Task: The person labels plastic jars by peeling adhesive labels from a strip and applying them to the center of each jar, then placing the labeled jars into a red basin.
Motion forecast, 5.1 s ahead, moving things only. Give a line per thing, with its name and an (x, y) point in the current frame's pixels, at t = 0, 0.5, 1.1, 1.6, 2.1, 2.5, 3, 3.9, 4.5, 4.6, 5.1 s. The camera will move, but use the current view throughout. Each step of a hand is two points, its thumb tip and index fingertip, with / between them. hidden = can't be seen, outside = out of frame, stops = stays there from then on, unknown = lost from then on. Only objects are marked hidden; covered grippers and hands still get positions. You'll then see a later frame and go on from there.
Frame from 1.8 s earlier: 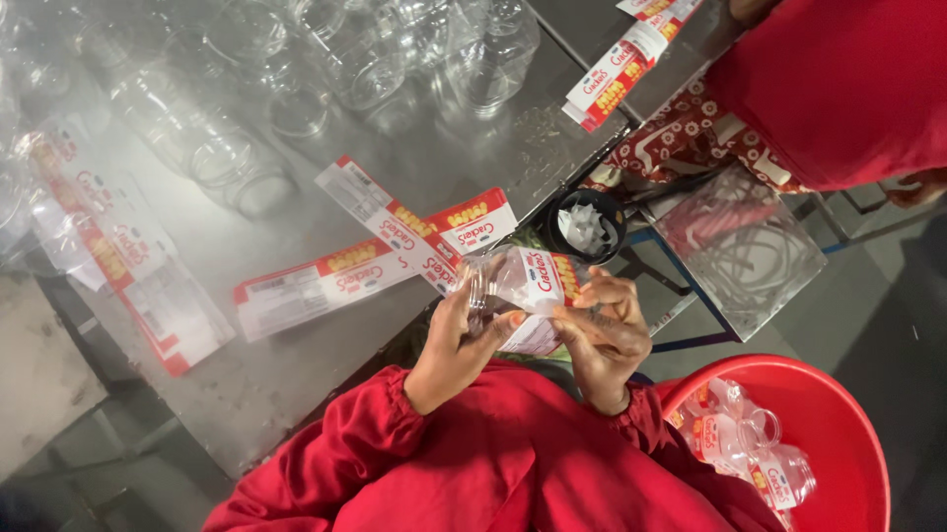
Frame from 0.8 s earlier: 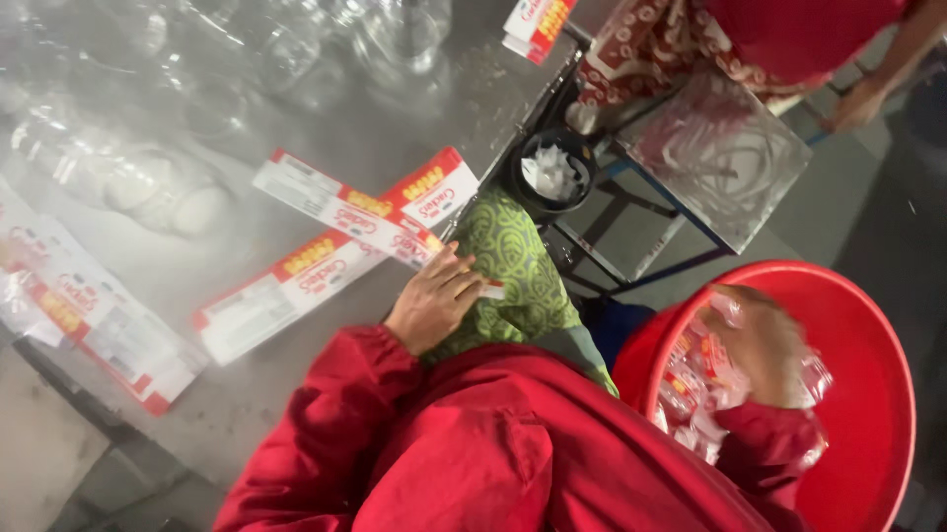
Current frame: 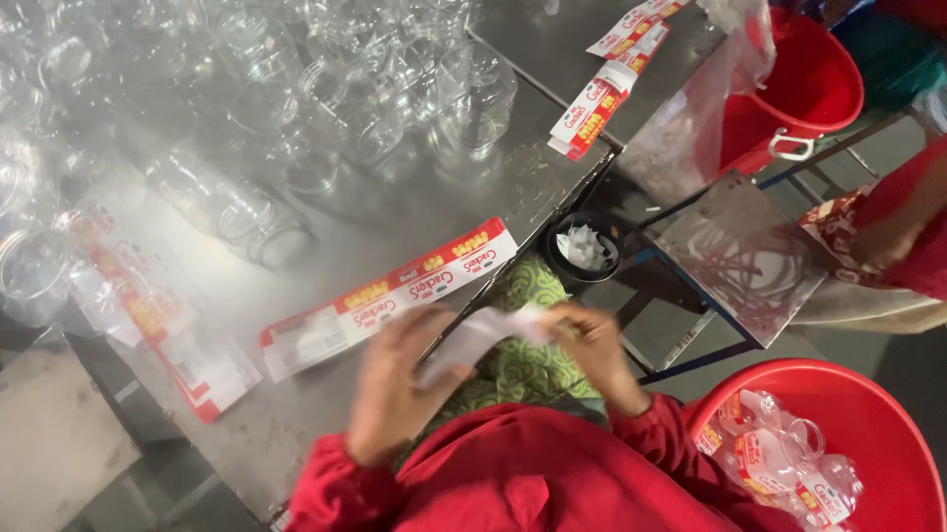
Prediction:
red and white Crackers label: (481, 332) (490, 385) (487, 369) (485, 360) (488, 360) (489, 333) (488, 346) (482, 335) (455, 349) (471, 325) (483, 365)
left hand: (450, 357)/(436, 323) (485, 376)/(489, 373) (473, 368)/(481, 360) (458, 342)/(457, 335) (464, 343)/(469, 339) (450, 324)/(449, 318) (442, 312)/(440, 305) (412, 310)/(400, 287) (384, 331)/(379, 319) (435, 335)/(423, 307) (469, 358)/(469, 352)
right hand: (546, 328)/(541, 322) (503, 375)/(499, 359) (484, 370)/(483, 351) (513, 320)/(508, 312) (495, 325)/(493, 325) (533, 309)/(531, 311) (512, 331)/(513, 338) (483, 343)/(480, 352) (557, 326)/(559, 327) (538, 336)/(539, 341) (483, 354)/(483, 335)

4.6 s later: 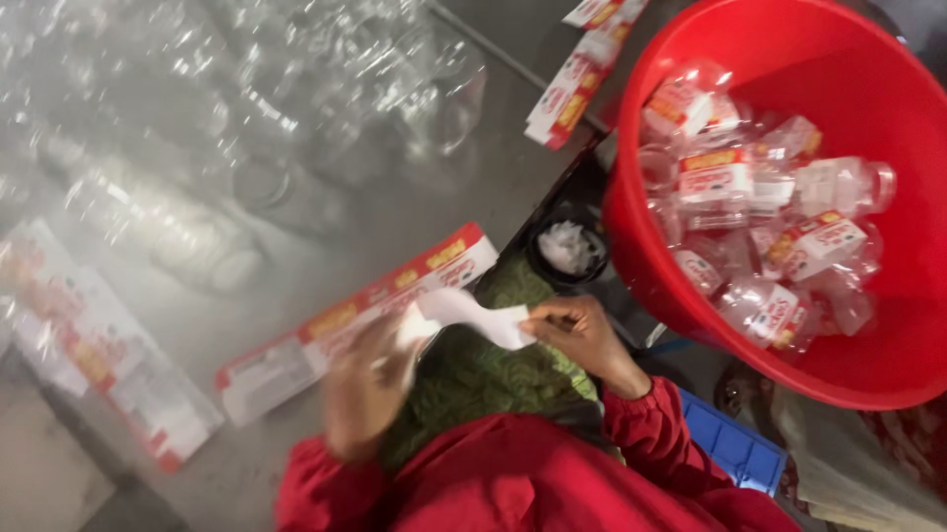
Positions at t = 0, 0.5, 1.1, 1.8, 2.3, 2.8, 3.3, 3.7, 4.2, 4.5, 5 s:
clear plastic jar: (200, 244) (200, 244) (200, 244) (200, 244) (181, 215) (406, 407) (457, 397) (471, 370) (484, 326) (478, 345) (488, 353)
red and white Crackers label: (459, 310) (468, 351) (452, 351) (509, 339) (544, 317) (658, 301) (492, 413) (485, 380) (497, 325) (493, 342) (515, 340)
left hand: (415, 346)/(399, 316) (458, 360)/(458, 353) (438, 340)/(437, 330) (404, 315)/(383, 285) (292, 244)/(247, 216) (392, 356)/(373, 298) (460, 404)/(464, 361) (449, 385)/(454, 316) (456, 322)/(446, 283) (465, 335)/(449, 290) (498, 391)/(463, 318)
right hand: (531, 326)/(533, 330) (472, 355)/(471, 334) (576, 222)/(573, 225) (542, 322)/(538, 312) (594, 313)/(590, 303) (693, 272)/(691, 271) (503, 376)/(509, 369) (543, 362)/(544, 336) (529, 367)/(521, 354) (501, 393)/(506, 387) (528, 344)/(558, 276)

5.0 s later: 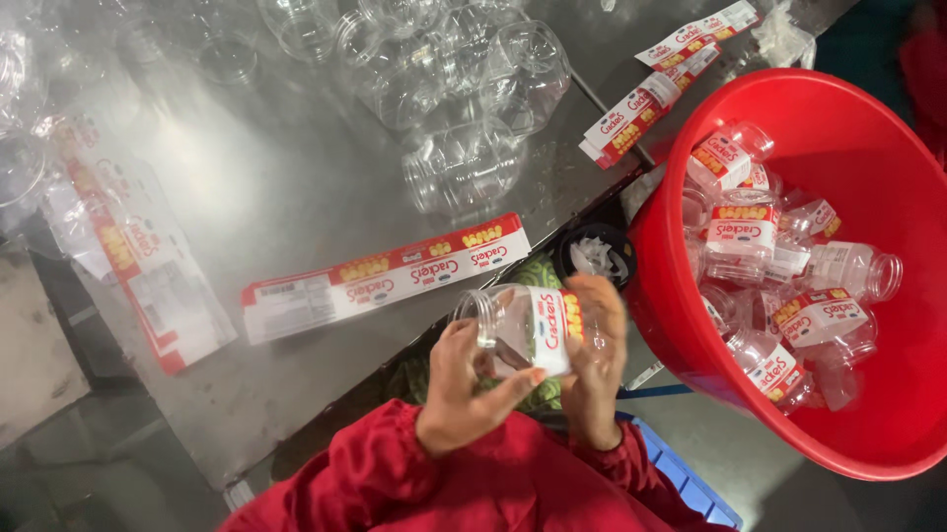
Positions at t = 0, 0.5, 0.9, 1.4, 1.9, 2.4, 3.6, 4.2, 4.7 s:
clear plastic jar: (536, 330) (865, 319) (762, 264) stops
red and white Crackers label: (553, 330) (849, 312) (767, 264) stops
red and white Crackers label: (386, 279) (386, 279) (378, 288) (586, 237) (499, 381) (515, 374) (496, 423) (497, 353) (495, 288)
left hand: (531, 370)/(511, 298) (462, 297)/(460, 260) (455, 292)/(448, 288) (509, 359)/(500, 303) (485, 366)/(498, 359) (494, 371)/(500, 368) (472, 401)/(460, 397) (489, 352)/(497, 337) (476, 309)/(484, 302)
right hand: (563, 337)/(600, 283) (714, 321)/(714, 321) (513, 301)/(522, 280) (557, 347)/(557, 341) (514, 350)/(504, 345) (506, 369)/(506, 355) (506, 409)/(503, 401) (508, 346)/(514, 334) (583, 276)/(568, 295)

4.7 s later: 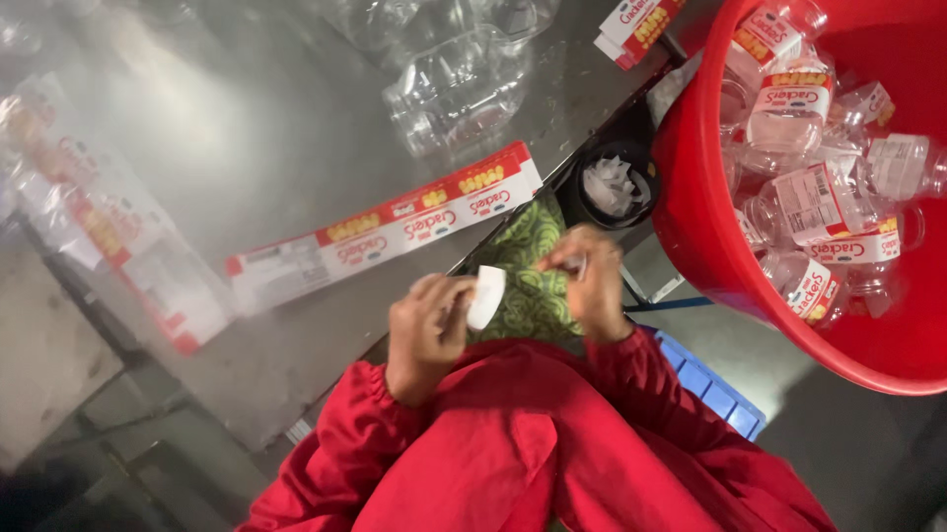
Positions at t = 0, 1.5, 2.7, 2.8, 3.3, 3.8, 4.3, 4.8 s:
clear plastic jar: (456, 92) (495, 287) (510, 207) (514, 213) (525, 231) (521, 216) outside outside
red and white Crackers label: (485, 297) (569, 304) (509, 208) (514, 211) (537, 224) (542, 212) outside outside
red and white Crackers label: (385, 229) (385, 229) (385, 229) (385, 229) (385, 229) (385, 229) (385, 229) (369, 242)
left hand: (469, 298)/(478, 290) (504, 282)/(503, 264) (488, 214)/(475, 192) (492, 223)/(482, 195) (517, 267)/(501, 212) (514, 244)/(491, 201) (477, 244)/(471, 198) (464, 245)/(454, 239)
right hand: (588, 239)/(571, 262) (592, 294)/(597, 291) (527, 315)/(512, 304) (526, 310)/(524, 308) (548, 276)/(559, 263) (545, 241)/(561, 194) (824, 229)/(826, 229) (502, 244)/(507, 230)

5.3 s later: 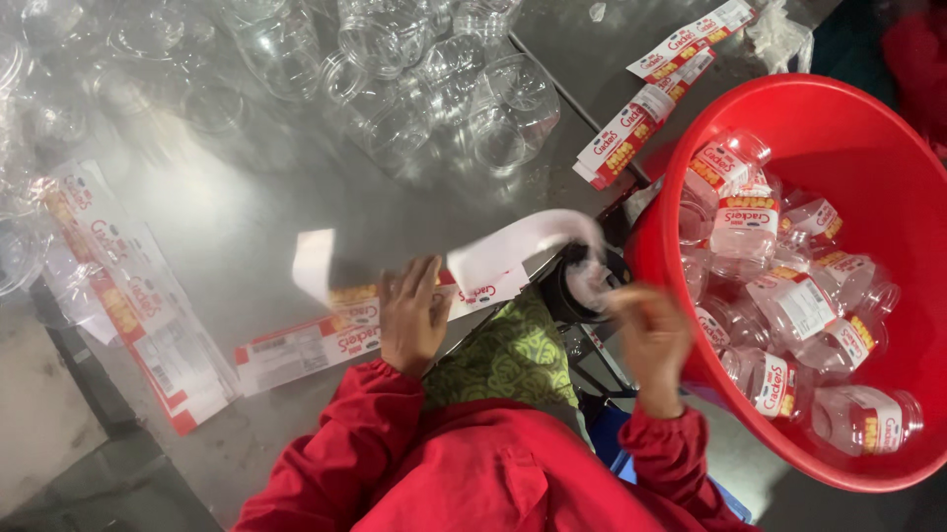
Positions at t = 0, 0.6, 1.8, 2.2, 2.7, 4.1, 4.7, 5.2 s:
red and white Crackers label: (466, 266) (509, 345) (512, 328) (487, 336) (511, 351) (432, 321) (432, 320) (599, 342)
left hand: (454, 295)/(438, 257) (491, 336)/(492, 330) (463, 316)/(455, 282) (446, 337)/(447, 328) (493, 344)/(492, 334) (414, 282)/(420, 276) (428, 284)/(440, 276) (485, 276)/(465, 199)
right hand: (621, 303)/(621, 301) (511, 330)/(506, 322) (520, 342)/(518, 349) (541, 343)/(542, 336) (523, 337)/(527, 345) (608, 173)/(600, 152) (513, 273)/(502, 253) (633, 332)/(625, 329)

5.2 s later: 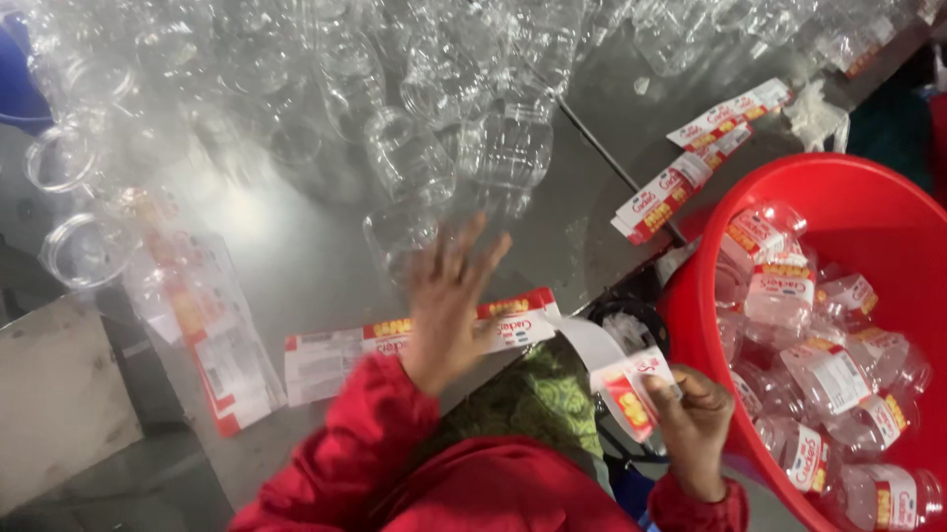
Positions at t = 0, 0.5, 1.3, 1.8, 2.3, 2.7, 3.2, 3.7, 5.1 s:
clear plastic jar: (411, 244) (449, 298) (507, 410) (535, 391) (553, 347) (546, 340) (550, 352) (762, 321) (866, 412)
red and white Crackers label: (621, 381) (666, 393) (592, 436) (538, 404) (556, 353) (551, 344) (559, 349) (764, 321) (859, 418)
red and white Crackers label: (414, 347) (414, 347) (414, 347) (414, 347) (414, 347) (414, 347) (414, 347) (414, 347) (405, 325)
left hand: (513, 311)/(503, 237) (467, 315)/(437, 256) (503, 407)/(508, 367) (507, 401)/(521, 344) (522, 350)/(511, 323) (527, 358)/(511, 319) (543, 383)/(514, 311) (528, 366)/(514, 314) (484, 342)/(474, 342)
right hand: (653, 377)/(645, 374) (696, 400)/(690, 392) (610, 396)/(613, 392) (605, 413)/(618, 388) (584, 388)/(577, 373) (555, 408)/(563, 409) (562, 372)/(581, 353) (758, 360)/(811, 362) (524, 347)/(536, 308)

